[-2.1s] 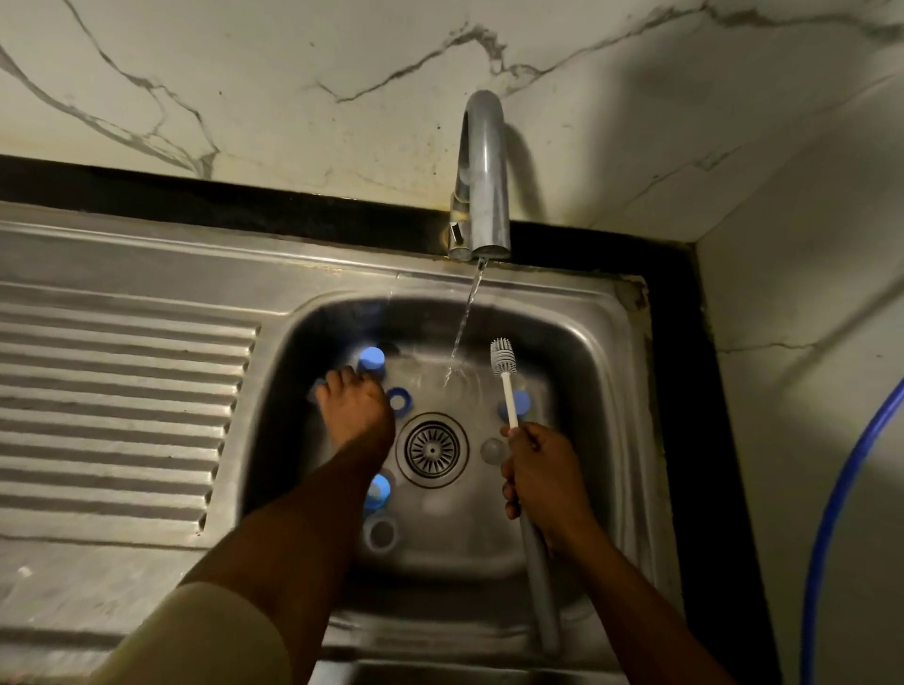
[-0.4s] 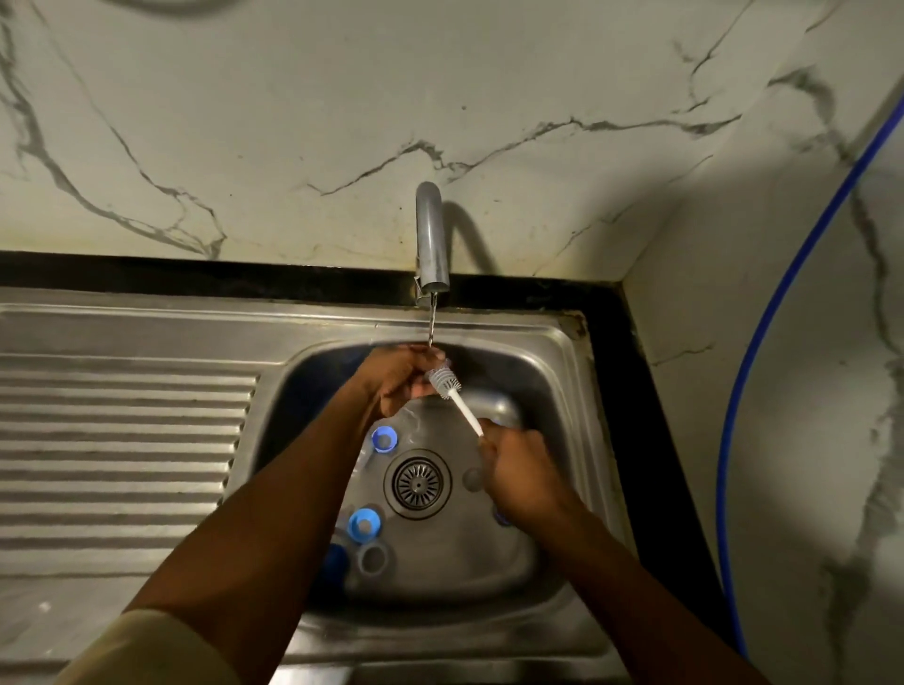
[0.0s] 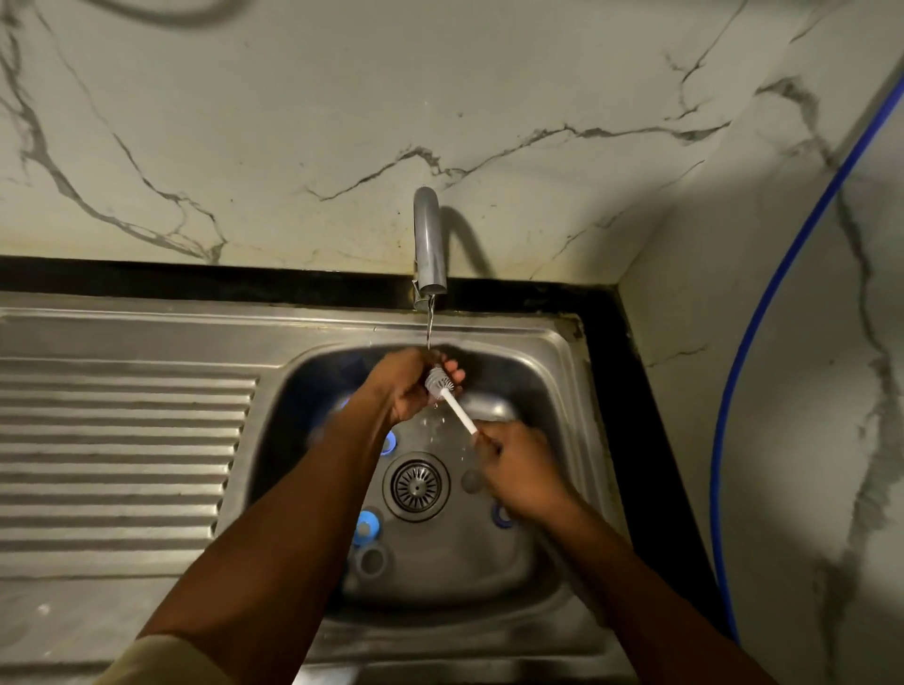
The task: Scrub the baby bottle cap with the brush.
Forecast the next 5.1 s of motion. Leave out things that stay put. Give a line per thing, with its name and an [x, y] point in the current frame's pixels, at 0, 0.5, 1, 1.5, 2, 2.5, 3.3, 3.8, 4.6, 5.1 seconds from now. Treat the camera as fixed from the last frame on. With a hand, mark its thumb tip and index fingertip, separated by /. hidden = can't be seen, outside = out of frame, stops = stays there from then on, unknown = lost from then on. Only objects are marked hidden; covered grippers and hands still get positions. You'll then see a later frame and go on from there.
grey and white bottle brush: [500, 466] [488, 465] [485, 459] [491, 469] [499, 466] [484, 455] [464, 456] [466, 470] [467, 463] [470, 450]
small clear bottle cap: [431, 379] [430, 368] [430, 357] [429, 345] [434, 360] [438, 346] [436, 341] [423, 332] [430, 329] [439, 336]
left hand: [440, 360]/[454, 357] [436, 362]/[444, 359] [435, 341]/[441, 341] [440, 327]/[454, 339] [426, 347]/[436, 342] [441, 360]/[445, 352] [430, 339]/[434, 342] [417, 319]/[429, 326] [429, 323]/[434, 323] [434, 324]/[444, 331]
right hand: [476, 434]/[463, 439] [474, 436]/[467, 438] [465, 420]/[458, 425] [465, 420]/[449, 425] [486, 457]/[482, 430] [471, 399]/[452, 403] [459, 401]/[439, 418] [452, 411]/[436, 433] [457, 399]/[438, 416] [461, 391]/[440, 406]

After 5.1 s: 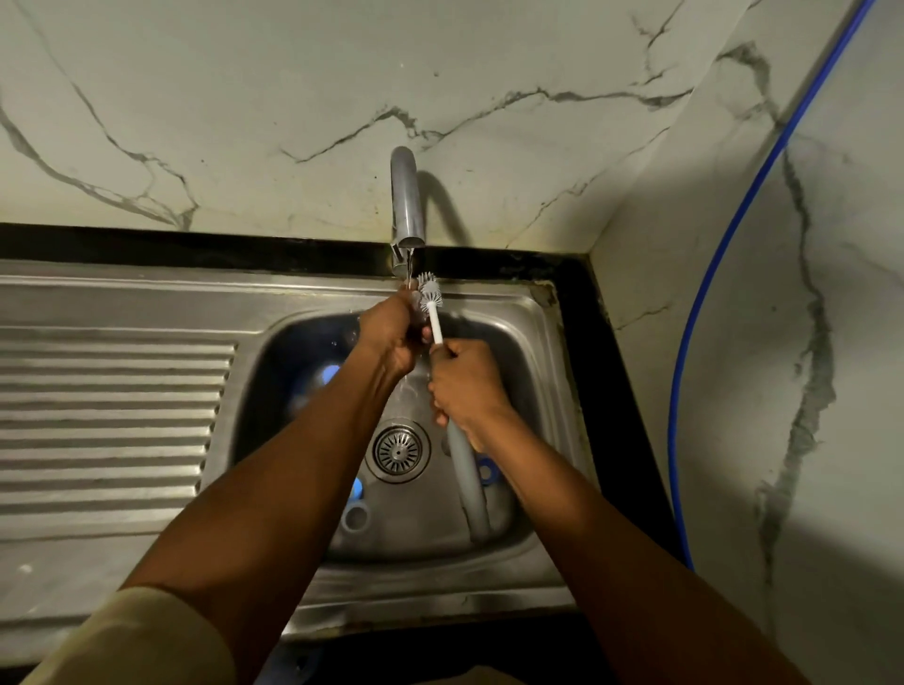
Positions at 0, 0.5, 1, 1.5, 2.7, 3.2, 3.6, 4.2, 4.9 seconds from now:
grey and white bottle brush: [449, 403] [454, 389] [455, 386] [439, 421] [443, 417] [457, 404] [467, 392] [451, 402] [469, 400]
small clear bottle cap: [418, 299] [412, 300] [421, 306] [398, 296] [405, 299] [408, 285] [421, 305] [409, 297] [405, 306]
left hand: [413, 288]/[423, 295] [404, 279]/[422, 291] [424, 293]/[431, 294] [397, 285]/[417, 294] [400, 287]/[415, 295] [400, 288]/[408, 284] [416, 308]/[418, 294] [409, 304]/[416, 296] [412, 313]/[411, 295]
right hand: [440, 347]/[420, 363] [439, 335]/[421, 353] [443, 333]/[425, 348] [422, 366]/[411, 386] [428, 359]/[410, 380] [437, 348]/[425, 368] [450, 339]/[435, 357] [433, 350]/[420, 371] [452, 348]/[439, 365]

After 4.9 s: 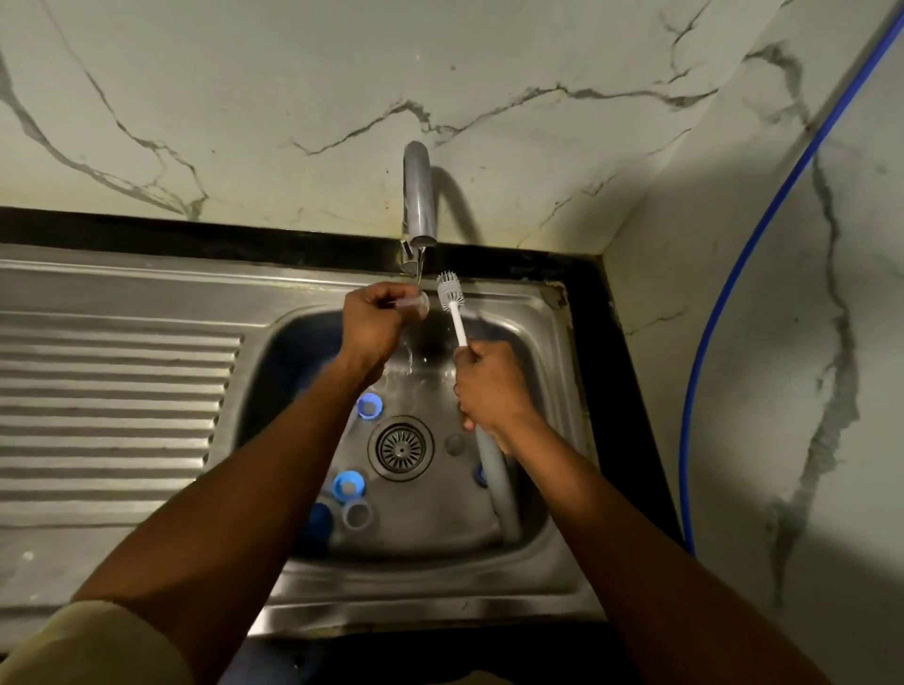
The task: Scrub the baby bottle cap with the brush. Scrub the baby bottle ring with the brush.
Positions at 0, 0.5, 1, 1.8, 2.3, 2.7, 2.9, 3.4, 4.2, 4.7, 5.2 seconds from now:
grey and white bottle brush: [476, 403] [464, 422] [466, 428] [473, 440] [484, 439] [474, 418] [474, 411] [487, 388] [500, 381] [515, 379] [520, 354]
blue bottle ring: [369, 407] [369, 407] [369, 407] [375, 389] [410, 344] [405, 320] [418, 292] [415, 290] [413, 269] [412, 287] [417, 277]
right hand: [460, 349]/[447, 366] [448, 376]/[438, 392] [451, 384]/[442, 399] [454, 393]/[442, 397] [456, 394]/[445, 406] [447, 369]/[419, 367] [444, 364]/[417, 363] [467, 345]/[466, 346] [458, 326]/[427, 326] [475, 346]/[468, 365] [503, 336]/[490, 289]

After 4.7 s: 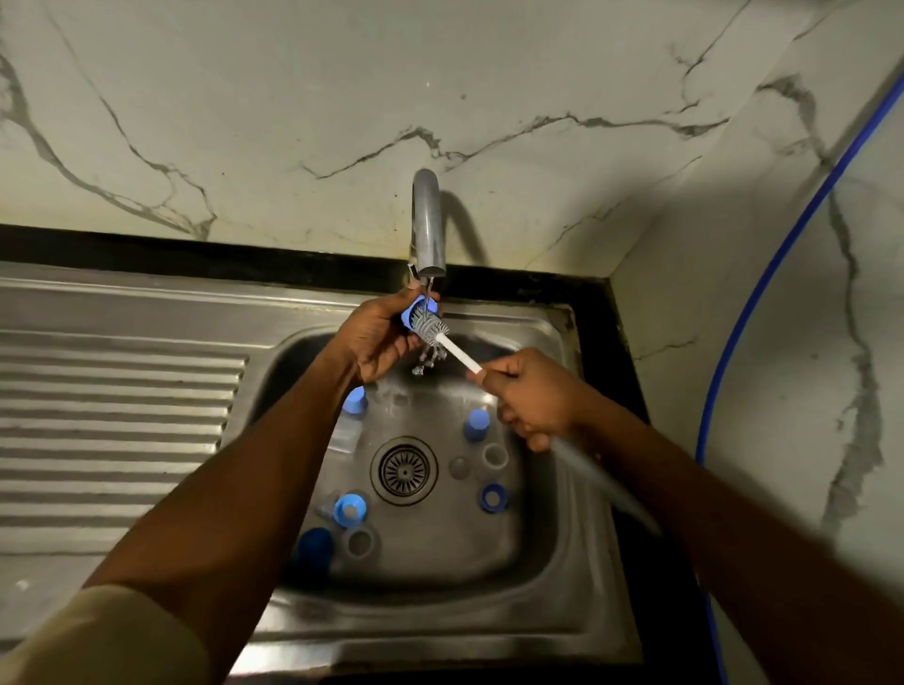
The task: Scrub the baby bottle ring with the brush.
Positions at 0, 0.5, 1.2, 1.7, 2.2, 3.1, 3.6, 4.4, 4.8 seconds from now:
grey and white bottle brush: [523, 410] [528, 384] [525, 412] [523, 435] [519, 412] [451, 430] [471, 451] [486, 433] [477, 441]
blue bottle ring: [420, 314] [426, 305] [431, 307] [421, 345] [418, 328] [426, 339] [408, 324] [418, 328] [417, 346]
left hand: [416, 287]/[432, 298] [428, 280]/[436, 294] [423, 301]/[438, 290] [417, 317]/[433, 332] [414, 299]/[426, 316] [415, 330]/[424, 321] [411, 311]/[414, 305] [427, 320]/[432, 311] [425, 343]/[436, 331]
right hand: [483, 374]/[475, 394] [511, 365]/[498, 316] unknown

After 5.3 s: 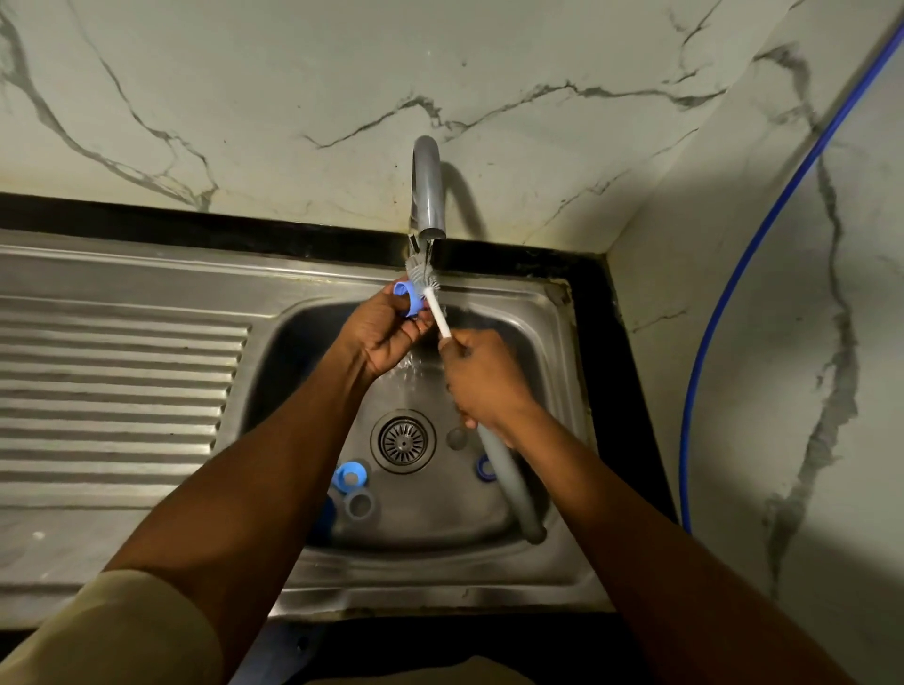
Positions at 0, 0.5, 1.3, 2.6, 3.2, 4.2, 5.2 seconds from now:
grey and white bottle brush: [470, 391] [474, 420] [482, 403] [479, 392] [484, 390] [464, 408] [462, 384]
blue bottle ring: [408, 298] [404, 301] [410, 302] [414, 301] [432, 309] [416, 303] [405, 304]
left hand: [414, 300]/[424, 283] [411, 305]/[426, 294] [420, 310]/[429, 295] [415, 318]/[426, 303] [433, 322]/[443, 317] [414, 281]/[431, 281] [410, 309]/[422, 300]
right hand: [449, 338]/[432, 353] [448, 363]/[435, 372] [458, 348]/[444, 359] [451, 346]/[440, 359] [463, 337]/[453, 350] [442, 353]/[427, 370] [447, 334]/[433, 357]

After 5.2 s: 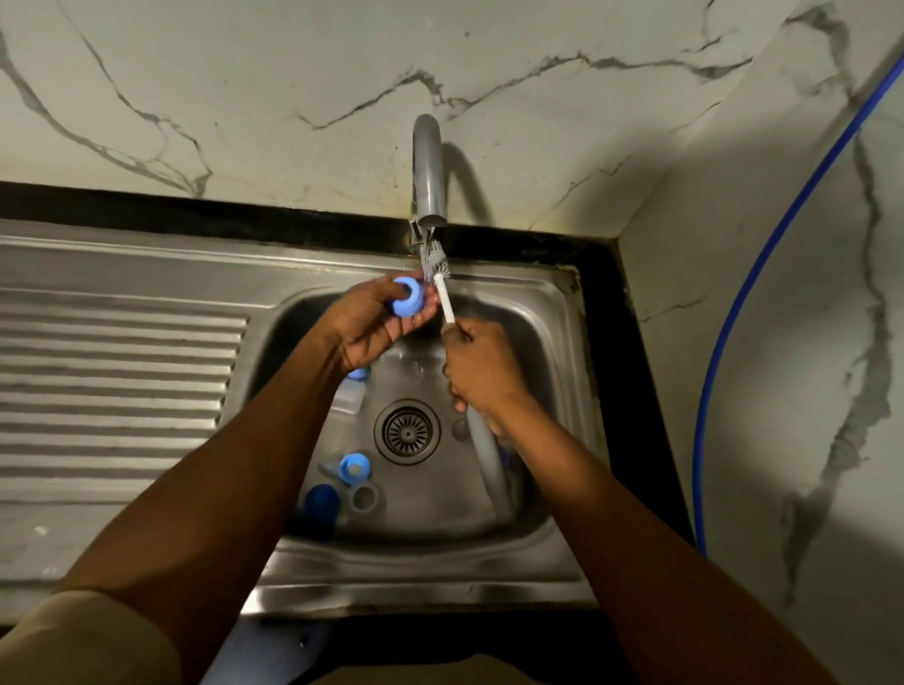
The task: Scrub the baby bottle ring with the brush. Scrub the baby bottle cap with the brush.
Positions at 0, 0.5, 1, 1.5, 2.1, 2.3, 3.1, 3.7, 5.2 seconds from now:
grey and white bottle brush: [466, 379] [474, 407] [470, 415] [467, 421] [471, 438] [478, 441] [491, 386] [484, 392] [494, 374]
blue bottle ring: [407, 295] [325, 377] [330, 349] [324, 355] [315, 363] stops
blue bottle cap: [359, 373] [359, 373] [359, 373] [362, 361] [385, 347] [406, 333] [407, 276] [397, 263] [431, 270]
left hand: [412, 299]/[425, 290] [343, 386]/[340, 379] [327, 361]/[322, 354] [362, 356]/[355, 333] [381, 329]/[386, 320] [393, 317]/[410, 323] [418, 245]/[425, 255] [423, 244]/[426, 249] [426, 244]/[431, 256]
right hand: [451, 327]/[436, 351] [455, 364]/[449, 380] [448, 365]/[437, 375] [446, 372]/[436, 378] [448, 389]/[436, 395] [450, 390]/[432, 396] [451, 334]/[426, 338] [447, 334]/[427, 340] [469, 337]/[464, 334]

